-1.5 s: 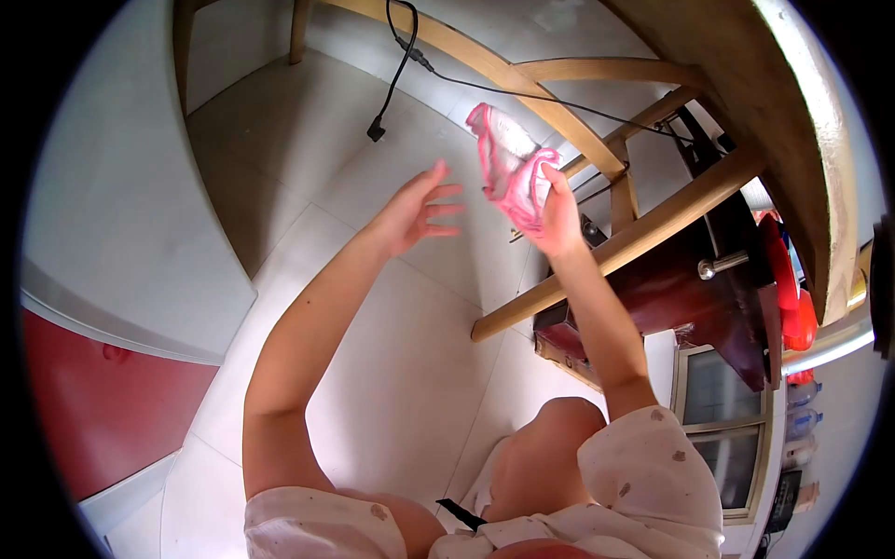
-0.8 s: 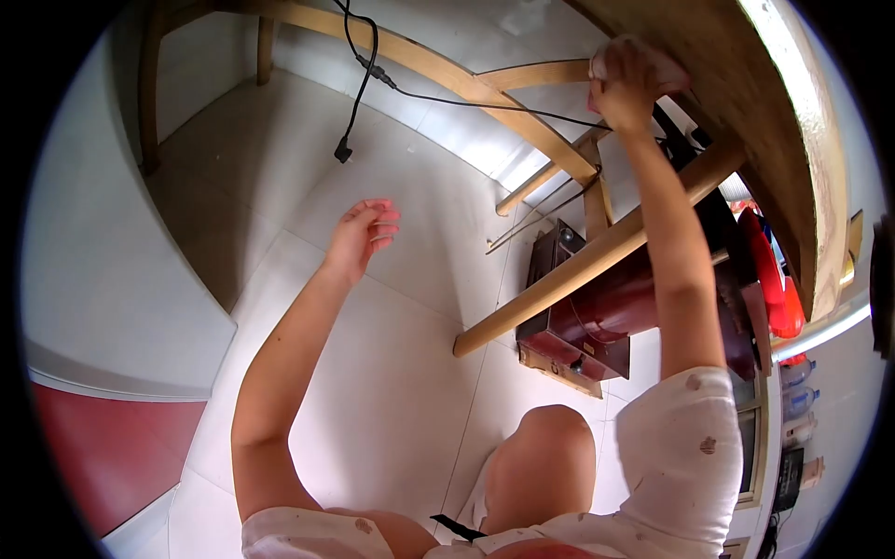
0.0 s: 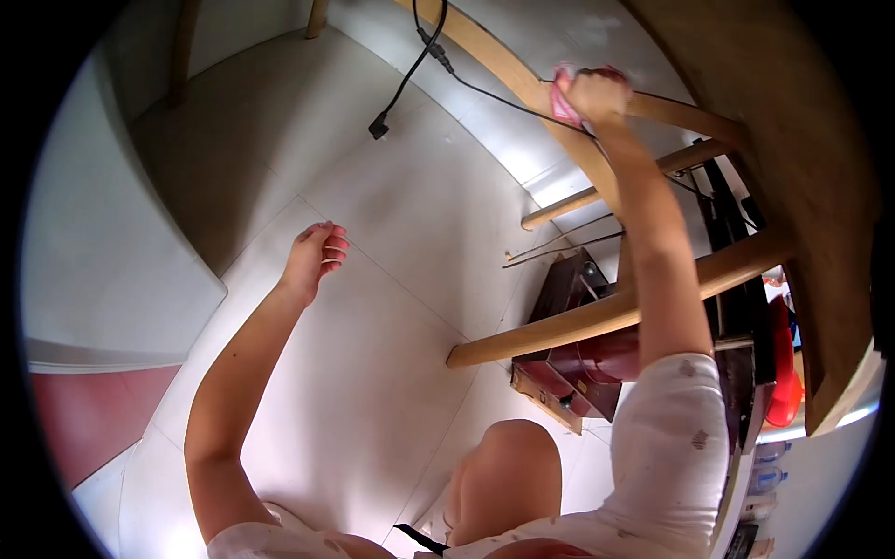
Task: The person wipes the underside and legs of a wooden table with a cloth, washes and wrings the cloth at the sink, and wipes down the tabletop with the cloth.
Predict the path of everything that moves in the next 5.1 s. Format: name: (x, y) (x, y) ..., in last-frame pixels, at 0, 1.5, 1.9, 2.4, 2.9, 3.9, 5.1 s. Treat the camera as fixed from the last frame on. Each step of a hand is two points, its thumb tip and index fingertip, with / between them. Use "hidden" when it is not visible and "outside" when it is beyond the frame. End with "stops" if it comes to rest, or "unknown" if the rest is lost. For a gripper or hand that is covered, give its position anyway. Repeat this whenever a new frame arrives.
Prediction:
white cloth with pink trim: (576, 92) (585, 101) (559, 103) (549, 96) (493, 66) (519, 82) (527, 85)
left hand: (327, 225)/(338, 233) (330, 236)/(338, 243) (314, 235)/(324, 240) (295, 273)/(304, 278) (266, 288)/(276, 292) (301, 291)/(309, 297) (317, 286)/(325, 292)
right hand: (564, 75)/(584, 92) (608, 92)/(611, 90) (545, 105)/(555, 105) (515, 89)/(550, 79) (473, 39)/(511, 42) (490, 60)/(505, 69) (523, 122)/(504, 89)

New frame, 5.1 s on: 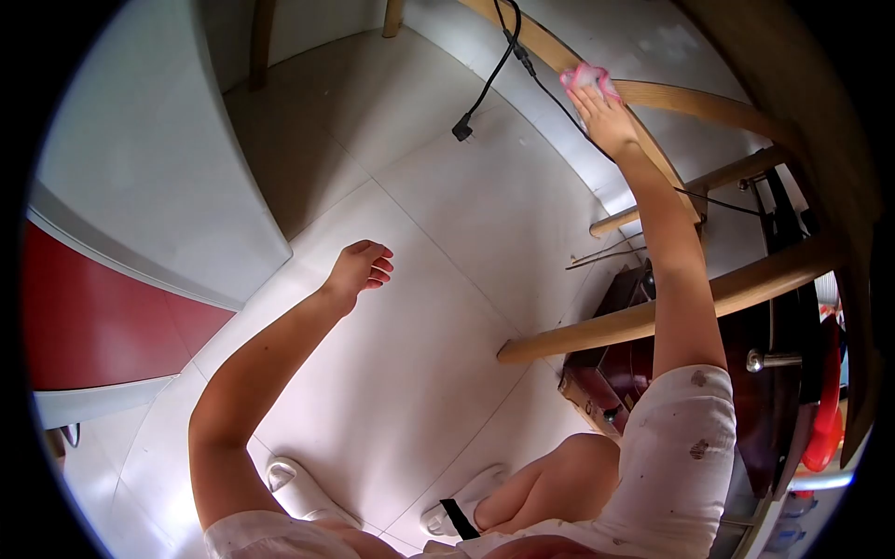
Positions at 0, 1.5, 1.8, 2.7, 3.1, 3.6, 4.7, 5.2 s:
white cloth with pink trim: (589, 84) (631, 94) (616, 82) (644, 147) (685, 105) hidden hidden hidden
left hand: (379, 250)/(386, 258) (420, 241)/(426, 247) (406, 242)/(413, 249) (409, 233)/(418, 240) (436, 221)/(445, 232) unknown
right hand: (586, 120)/(567, 87) (619, 70)/(636, 86) (582, 90)/(599, 67) (612, 157)/(627, 118) (723, 111)/(686, 77) unknown

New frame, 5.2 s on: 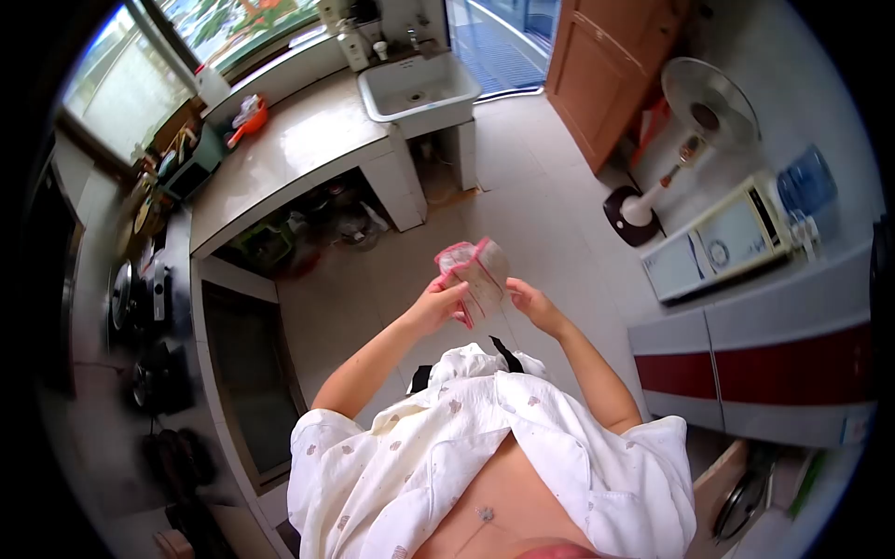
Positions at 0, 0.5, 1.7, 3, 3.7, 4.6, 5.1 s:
white cloth with pink trim: (474, 273) (434, 167) (407, 62) (418, 54) (424, 70) stops
left hand: (457, 281)/(467, 264) (408, 166)/(429, 161) (400, 59)/(406, 60) (414, 57)/(415, 57) (417, 63)/(419, 70) (419, 68)/(425, 70) (414, 68)/(414, 72)
right hand: (508, 295)/(499, 286) (447, 149)/(439, 157) (413, 38)/(415, 31) (423, 51)/(422, 49) (429, 65)/(427, 69) (419, 59)/(420, 65) (428, 59)/(431, 63)

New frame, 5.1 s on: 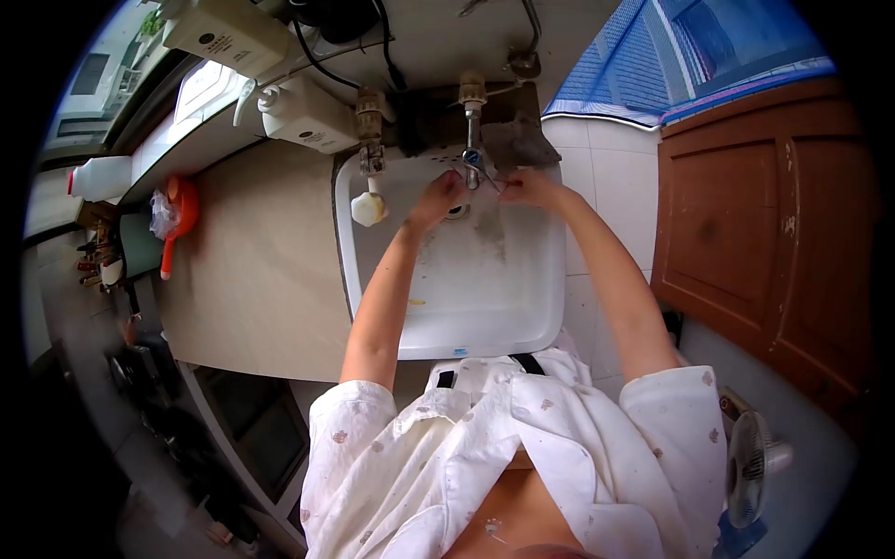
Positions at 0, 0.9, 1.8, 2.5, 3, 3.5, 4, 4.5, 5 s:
white cloth with pink trim: (482, 189) (485, 204) (485, 210) (484, 200) (482, 213) (488, 212) (492, 197) (472, 197) (488, 193)
left hand: (462, 185)/(462, 182) (470, 169)/(484, 179) (481, 191)/(480, 189) (463, 171)/(467, 171) (495, 209)/(490, 202) (477, 193)/(489, 204) (467, 174)/(470, 179) (465, 195)/(461, 175) (482, 194)/(481, 195)
right hand: (496, 195)/(502, 190) (485, 168)/(482, 178) (480, 181)/(480, 194) (502, 178)/(485, 190) (488, 188)/(467, 203) (498, 195)/(480, 210) (497, 198)/(503, 178) (469, 179)/(466, 177) (486, 192)/(481, 188)

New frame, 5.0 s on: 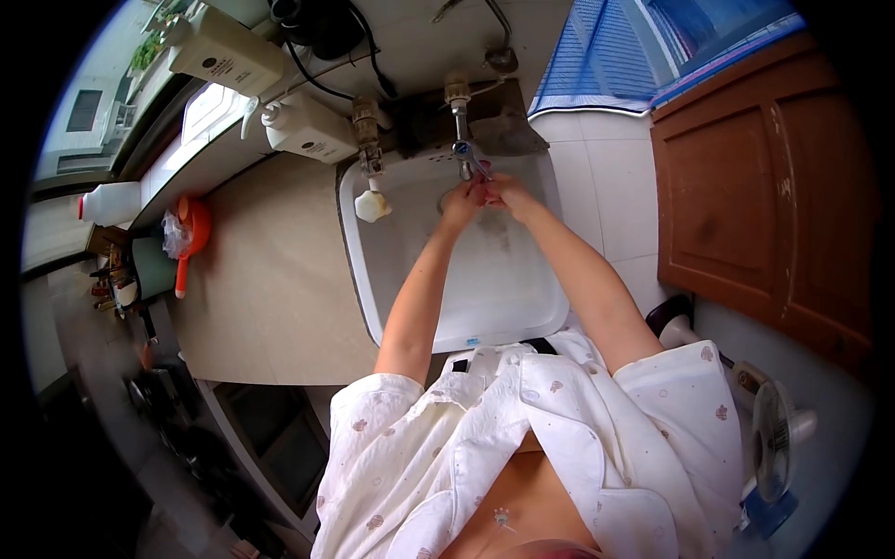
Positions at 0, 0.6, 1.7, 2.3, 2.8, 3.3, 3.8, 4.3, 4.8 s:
white cloth with pink trim: (484, 186) (475, 193) (481, 208) (447, 246) (470, 246) (470, 246) (470, 252) (480, 245) (473, 260)
left hand: (479, 188)/(479, 190) (433, 182)/(445, 180) (460, 183)/(467, 179) (416, 239)/(434, 229) (434, 224)/(442, 228) (456, 229)/(452, 228) (463, 225)/(475, 216) (496, 266)/(486, 245) (487, 260)/(479, 244)
right hand: (481, 184)/(476, 182) (498, 180)/(497, 167) (498, 186)/(480, 169) (468, 247)/(458, 222) (485, 246)/(468, 232) (455, 220)/(452, 238) (447, 254)/(450, 243) (455, 243)/(477, 234) (461, 257)/(467, 251)

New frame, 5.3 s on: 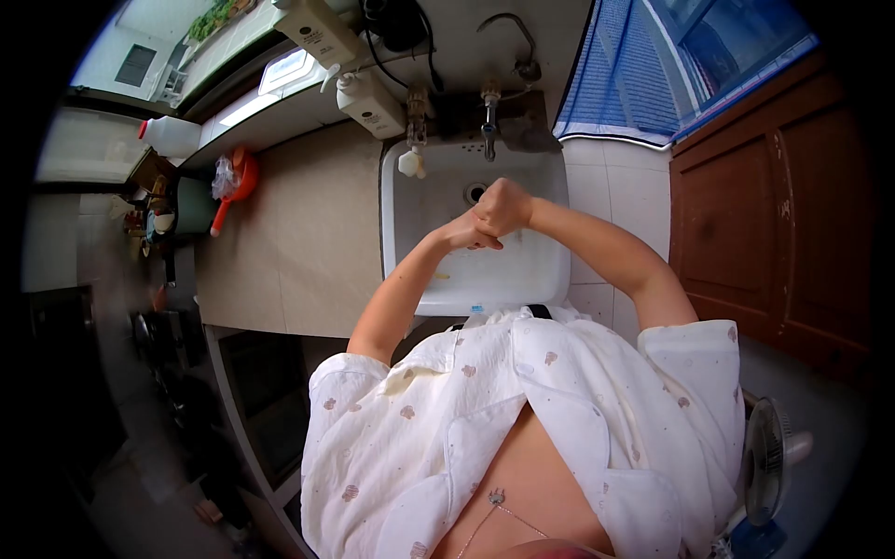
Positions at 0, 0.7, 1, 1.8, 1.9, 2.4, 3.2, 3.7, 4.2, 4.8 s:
white cloth with pink trim: (484, 224) (486, 207) (493, 210) (472, 229) (467, 230) (496, 248) (558, 473) (486, 555) outside outside
left hand: (495, 248)/(486, 237) (473, 211)/(475, 205) (485, 207)/(484, 197) (487, 251)/(472, 239) (481, 256)/(466, 242) (456, 264)/(459, 229) (549, 477)/(559, 464) outside outside outside
right hand: (477, 220)/(487, 217) (495, 182)/(497, 201) (484, 185)/(480, 206) (458, 224)/(477, 228) (453, 228)/(474, 230) (484, 230)/(499, 241) (549, 482)/(565, 482) (481, 558)/(486, 558) outside outside

